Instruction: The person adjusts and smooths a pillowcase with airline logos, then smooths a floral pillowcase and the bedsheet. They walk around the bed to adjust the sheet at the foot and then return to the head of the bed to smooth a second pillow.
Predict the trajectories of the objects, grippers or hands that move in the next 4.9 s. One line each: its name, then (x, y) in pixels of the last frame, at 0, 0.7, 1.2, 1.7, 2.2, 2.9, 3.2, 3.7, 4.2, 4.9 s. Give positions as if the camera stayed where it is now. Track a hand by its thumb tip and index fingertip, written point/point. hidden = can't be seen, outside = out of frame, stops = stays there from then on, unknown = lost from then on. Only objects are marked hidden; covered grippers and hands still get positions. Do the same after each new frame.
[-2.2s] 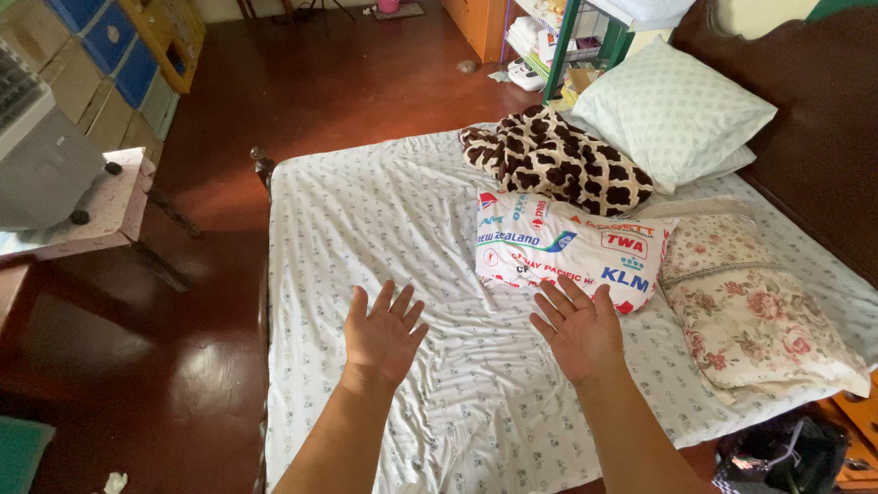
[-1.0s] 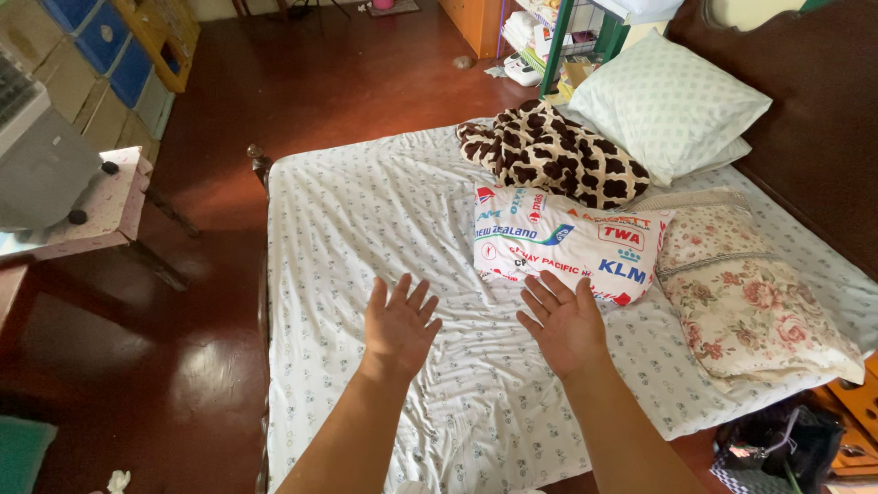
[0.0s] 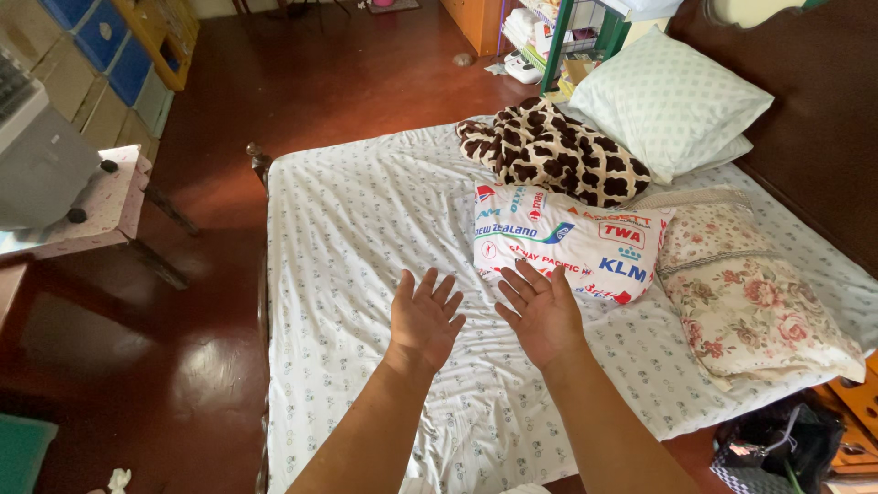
left hand: (404, 274)/(435, 270) (410, 279)/(440, 276) (419, 291)/(450, 289) (489, 308)/(516, 310) (603, 323)/(621, 329) (769, 343)/(783, 354) (790, 318)/(806, 331) (788, 268)/(794, 282) (792, 227)/(791, 238) (724, 243)/(710, 257)
right hand: (563, 266)/(516, 263) (565, 272)/(519, 269) (570, 299)/(525, 294) (652, 349)/(600, 333) (806, 402)/(738, 376) outside outside outside outside (859, 230)/(832, 242)

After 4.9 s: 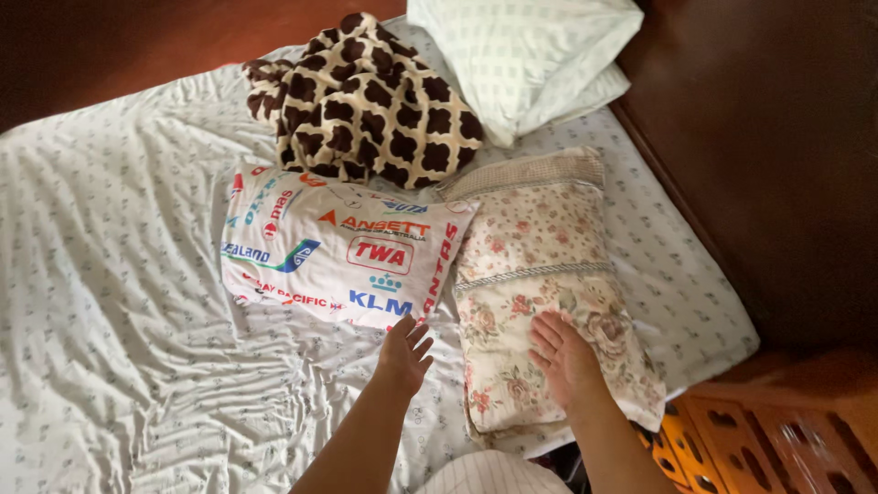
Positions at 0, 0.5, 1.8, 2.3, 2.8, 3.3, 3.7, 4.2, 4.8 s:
white pillow with airline logos: (340, 250) (340, 250) (371, 320) (375, 360) (400, 347) (384, 347) (387, 348) (393, 350) (367, 230)
left hand: (407, 317)/(414, 321) (398, 301)/(387, 313) (378, 357)/(373, 361) (301, 372)/(273, 385) (368, 346)/(348, 348) (383, 334)/(359, 317) (324, 343)/(288, 353) (307, 297)/(318, 312) (250, 260)/(251, 245)
right hand: (555, 317)/(544, 316) (518, 282)/(510, 285) (468, 278)/(465, 272) (365, 353)/(367, 319) (359, 309)/(351, 281) (337, 300)/(333, 271) (380, 282)/(389, 255) (398, 268)/(402, 275) (419, 211)/(415, 189)

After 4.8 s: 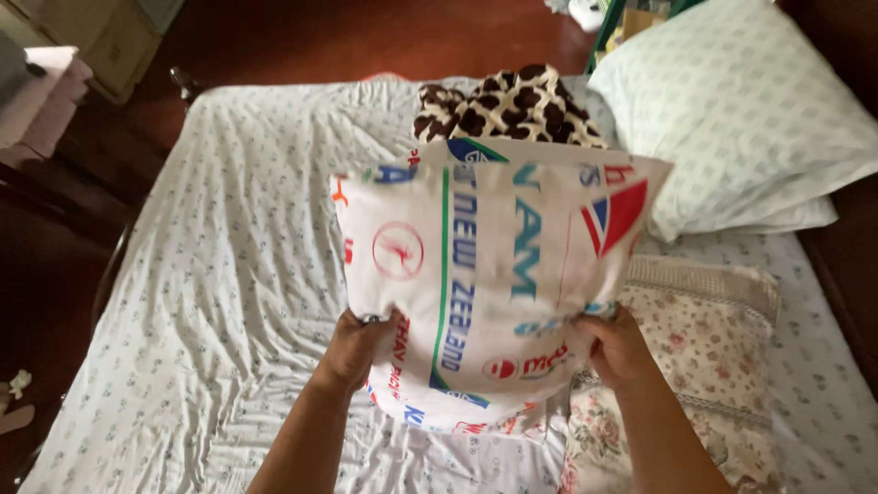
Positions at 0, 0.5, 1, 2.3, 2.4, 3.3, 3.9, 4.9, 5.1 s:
white pillow with airline logos: (487, 288) (481, 351) (465, 398) outside (292, 467) (432, 396) (430, 382) (457, 374) (457, 374)
left hand: (396, 318)/(399, 300) (294, 407)/(322, 337) (264, 391)/(284, 391) outside outside (413, 366)/(388, 341) (379, 369)/(354, 348) (417, 366)/(404, 341) (353, 375)/(329, 361)
right hand: (576, 318)/(575, 290) (633, 410)/(630, 341) (660, 414)/(641, 394) outside outside (603, 448)/(613, 449) (550, 376)/(556, 378) (430, 355)/(432, 328) (506, 347)/(513, 322)

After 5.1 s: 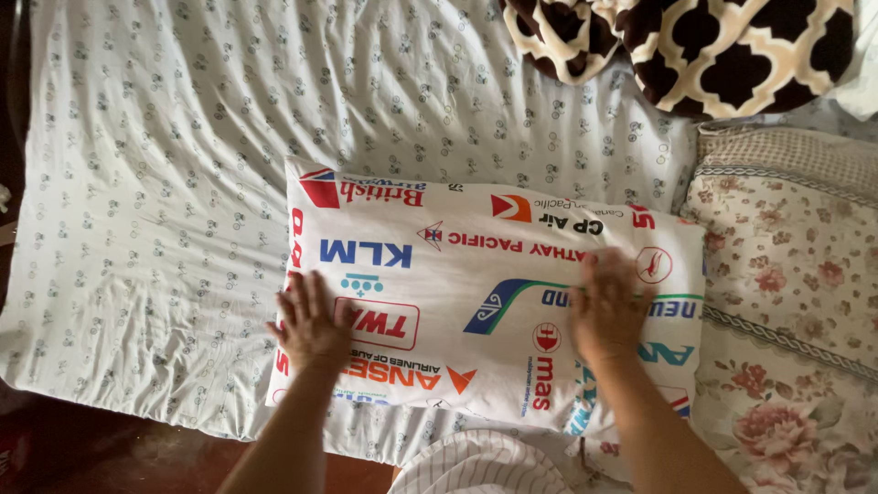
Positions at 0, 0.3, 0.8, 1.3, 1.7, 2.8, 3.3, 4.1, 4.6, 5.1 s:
white pillow with airline logos: (491, 295) (491, 295) (491, 295) (491, 295) (489, 308) (447, 258) stops
floral pillow: (789, 316) (789, 316) (789, 316) (789, 316) (789, 316) (789, 316) (789, 316) (764, 385) (808, 378) (808, 378)
left hand: (348, 299)/(313, 273) (396, 314)/(373, 280) (326, 295)/(289, 279) (407, 264)/(381, 227) (348, 267)/(315, 283) (558, 425)/(573, 371) (658, 447)/(641, 390) (688, 429)/(650, 402) outside/(783, 475) (771, 482)/(785, 443)
right hand: (575, 290)/(594, 254) (545, 301)/(574, 262) (627, 332)/(667, 312) (607, 275)/(629, 249) (644, 322)/(676, 321) (590, 445)/(610, 416) (875, 478)/outside outside (784, 466)/(788, 423) (809, 405)/(848, 371)

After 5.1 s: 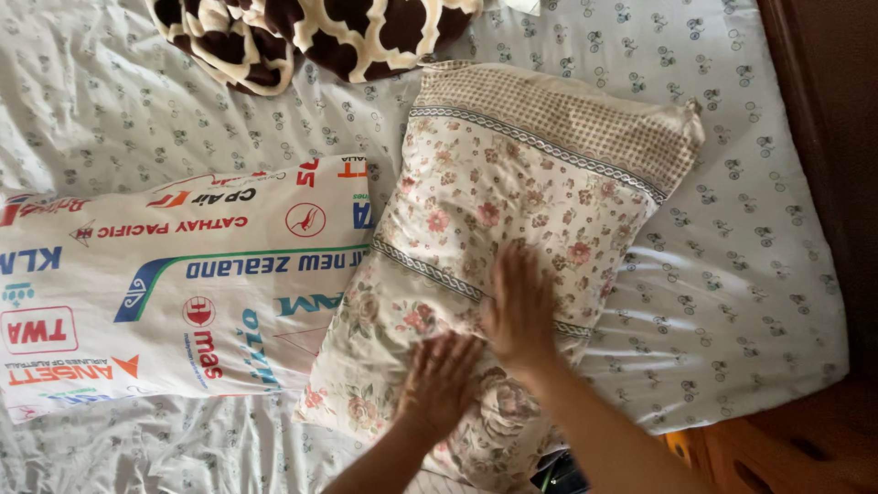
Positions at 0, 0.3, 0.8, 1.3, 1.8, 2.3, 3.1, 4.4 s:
floral pillow: (494, 272) (494, 272) (509, 287) (563, 315) (524, 327) (519, 316) (637, 280) (670, 213)
left hand: (483, 385)/(482, 344) (454, 338)/(440, 292) (406, 318)/(363, 301) (412, 403)/(423, 382) (489, 441)/(483, 379) (457, 353)/(408, 330) (603, 329)/(604, 281) (653, 399)/(697, 354)
right hand: (483, 300)/(504, 254) (506, 364)/(508, 330) (571, 326)/(592, 314) (680, 352)/(701, 317) (537, 354)/(563, 320) (644, 450)/(666, 455) outside/(816, 458) (708, 298)/(743, 262)

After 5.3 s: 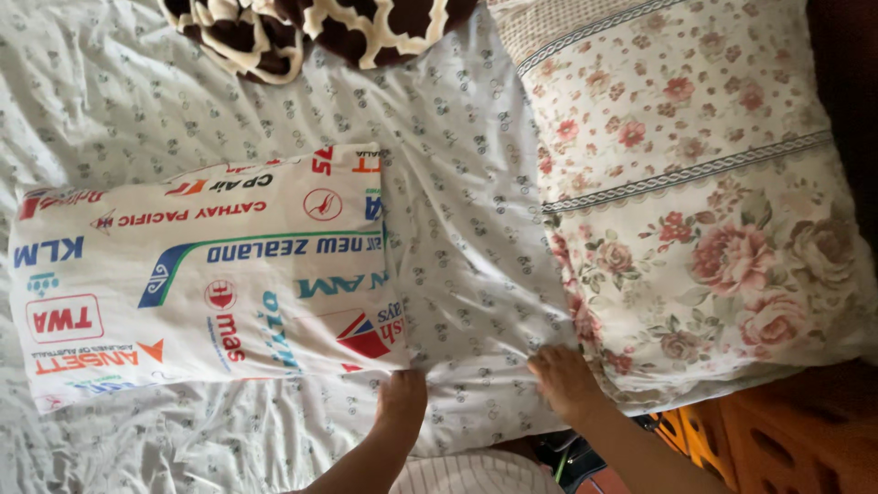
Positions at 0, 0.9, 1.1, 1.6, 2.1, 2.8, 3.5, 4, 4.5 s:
white pillow with airline logos: (206, 274) (206, 274) (206, 274) (169, 280) (283, 298) (673, 203) (774, 165) (792, 183) (812, 197)
left hand: (413, 397)/(415, 376) (305, 408)/(306, 421) (298, 419)/(290, 411) (110, 365)/(150, 335) (159, 315)/(187, 296) (484, 126)/(536, 105) (854, 379)/outside (786, 366)/(814, 276) (505, 444)/(500, 372)
right hand: (541, 386)/(532, 365) (470, 451)/(474, 445) (394, 369)/(405, 371) (302, 285)/(315, 301) (451, 362)/(457, 342) outside (756, 425)/(766, 423) (685, 437)/(692, 413) (586, 432)/(588, 409)

